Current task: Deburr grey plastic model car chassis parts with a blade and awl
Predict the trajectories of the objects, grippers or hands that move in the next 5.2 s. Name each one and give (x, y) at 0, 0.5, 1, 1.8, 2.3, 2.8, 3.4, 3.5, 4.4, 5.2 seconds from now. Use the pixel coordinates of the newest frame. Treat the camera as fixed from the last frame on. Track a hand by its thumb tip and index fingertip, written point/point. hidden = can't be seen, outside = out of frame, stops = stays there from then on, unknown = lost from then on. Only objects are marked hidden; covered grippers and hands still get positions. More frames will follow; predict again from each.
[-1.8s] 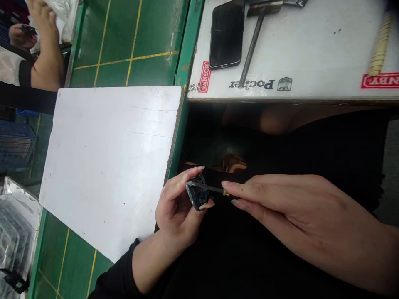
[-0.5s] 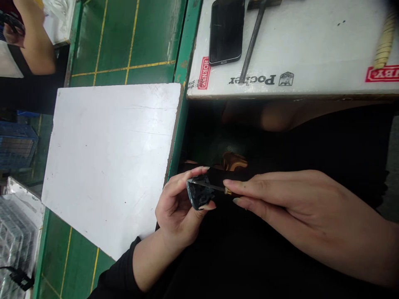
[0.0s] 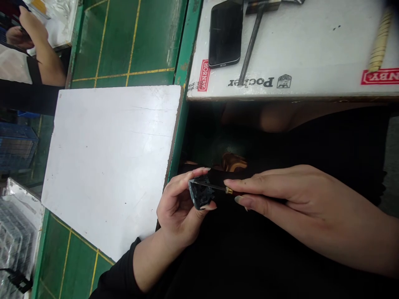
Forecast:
grey plastic model car chassis: (201, 192) (201, 190) (201, 190) (202, 189) (202, 190) (198, 178) (215, 183) (219, 183) (224, 193) (226, 195)
blade with red-brown handle: (228, 190) (227, 188) (229, 189) (228, 188) (228, 189) (341, 42) (355, 40) stops
left hand: (218, 207)/(198, 177) (217, 204)/(196, 177) (218, 205)/(198, 176) (215, 200)/(197, 176) (207, 193)/(199, 174) (201, 171)/(196, 161) (216, 179)/(216, 164) (223, 186)/(219, 166) (232, 196)/(226, 173) (233, 199)/(229, 176)
right hand: (240, 195)/(217, 191) (243, 192)/(216, 187) (239, 192)/(216, 189) (235, 196)/(220, 189) (232, 200)/(216, 191) (329, 73)/(311, 68) (307, 74)/(295, 75) (251, 132)/(245, 134) (218, 174)/(234, 183) (220, 174)/(233, 188)

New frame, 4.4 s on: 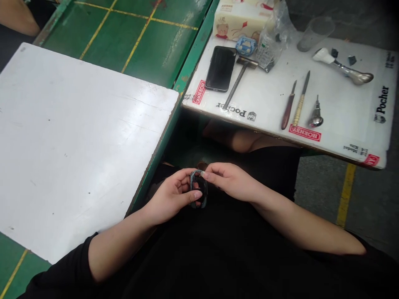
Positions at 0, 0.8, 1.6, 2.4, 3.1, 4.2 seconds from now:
left hand: (205, 192)/(202, 174) (205, 194)/(204, 176) (195, 182)/(197, 168) (197, 184)/(199, 169) (201, 187)/(200, 173) (199, 191)/(199, 170)
right hand: (197, 172)/(207, 184) (200, 172)/(205, 188) (203, 187)/(203, 191) (198, 183)/(201, 190) (200, 184)/(200, 183) (202, 182)/(208, 187)

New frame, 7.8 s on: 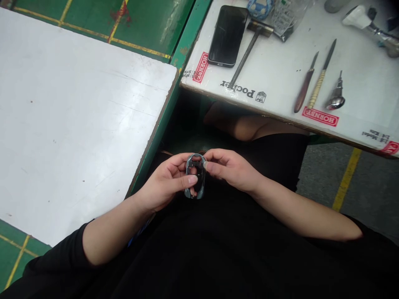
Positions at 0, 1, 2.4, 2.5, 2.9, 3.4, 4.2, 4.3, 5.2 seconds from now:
grey plastic model car chassis: (195, 176) (196, 169) (201, 173) (202, 171) (203, 161) (199, 168) (201, 163) (198, 167) (200, 164)
left hand: (200, 179)/(202, 159) (199, 180)/(190, 169) (198, 169)/(196, 165) (198, 167)/(199, 166) (194, 167)/(194, 158) (196, 162)/(192, 164) (193, 163)/(195, 154) (194, 162)/(195, 160) (197, 181)/(189, 163)
right hand: (200, 165)/(201, 169) (205, 178)/(201, 177) (204, 155)/(206, 160) (205, 153)/(208, 158) (209, 147)/(211, 153) (206, 153)/(208, 157) (206, 153)/(210, 157) (204, 156)/(208, 160) (208, 163)/(209, 164)

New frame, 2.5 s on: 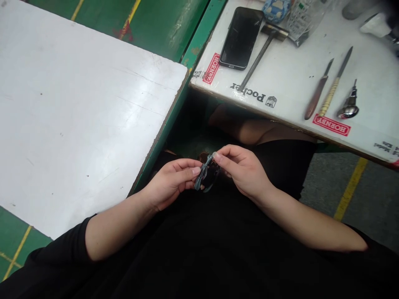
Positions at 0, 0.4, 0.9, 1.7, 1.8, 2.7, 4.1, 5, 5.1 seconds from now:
grey plastic model car chassis: (207, 174) (209, 163) (205, 171) (207, 165) (203, 169) (206, 166) (208, 172) (202, 171) (201, 169)
left hand: (204, 169)/(204, 167) (200, 169)/(200, 160) (202, 164)/(197, 165) (199, 165)/(201, 156) (200, 164)/(200, 161) (202, 183)/(195, 165) (203, 167)/(201, 164) (201, 178)/(201, 161) (203, 179)/(200, 161)
right hand: (212, 155)/(214, 161) (217, 149)/(218, 156) (213, 156)/(214, 160) (213, 155)/(216, 160) (211, 159)/(214, 162) (215, 166)/(216, 167) (212, 151)/(215, 161) (203, 164)/(209, 171) (205, 164)/(208, 169)

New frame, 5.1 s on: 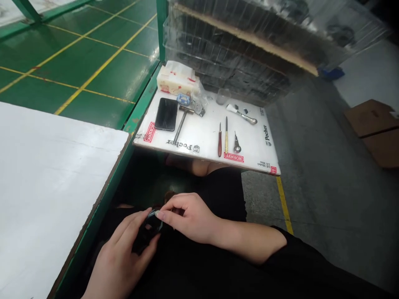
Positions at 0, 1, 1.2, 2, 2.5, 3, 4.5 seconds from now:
grey plastic model car chassis: (152, 223) (133, 226) (132, 229) (137, 231) (143, 226) (145, 225) (149, 224)
awl with shiny metal handle: (237, 145) (230, 162) (187, 209) (175, 219) (178, 216) (178, 215) (177, 208)
left hand: (157, 233)/(153, 213) (128, 238)/(140, 203) (128, 245)/(140, 205) (134, 247)/(144, 207) (145, 251)/(147, 210) (144, 244)/(150, 210) (151, 238)/(154, 210)
right hand: (150, 220)/(158, 222) (231, 160)/(225, 162) (189, 203)/(189, 204) (174, 222)/(169, 220) (173, 212)/(170, 215) (172, 215)/(169, 215) (173, 211)/(172, 204)

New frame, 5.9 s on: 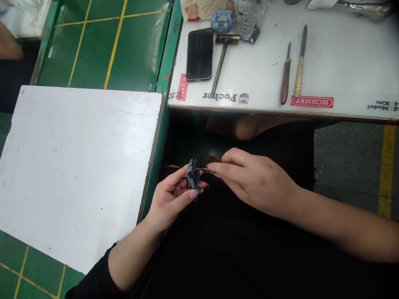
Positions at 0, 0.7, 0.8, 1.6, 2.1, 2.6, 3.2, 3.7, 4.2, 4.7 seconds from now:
grey plastic model car chassis: (193, 179) (194, 179) (194, 179) (187, 174) (185, 172) (187, 172) (192, 181) (188, 160) (251, 75) (258, 70)
awl with shiny metal handle: (215, 172) (214, 172) (214, 172) (225, 157) (331, 73) (331, 80) (336, 77) stops
small grey plastic car door piece: hidden hidden hidden hidden hidden hidden (203, 178) (224, 155) (274, 144) (283, 139)
left hand: (197, 193)/(194, 166) (198, 193)/(194, 166) (198, 193)/(194, 166) (190, 182)/(186, 162) (187, 175)/(187, 162) (185, 171)/(193, 163) (189, 189)/(197, 168) (193, 167)/(187, 153) (248, 74)/(246, 76) (244, 99)/(243, 91)
right hand: (219, 170)/(209, 168) (219, 171)/(208, 169) (218, 171)/(208, 168) (230, 159)/(219, 155) (324, 73)/(316, 68) (320, 81)/(320, 69) (199, 181)/(198, 179) (221, 155)/(218, 159) (277, 142)/(261, 147) (290, 137)/(265, 142)

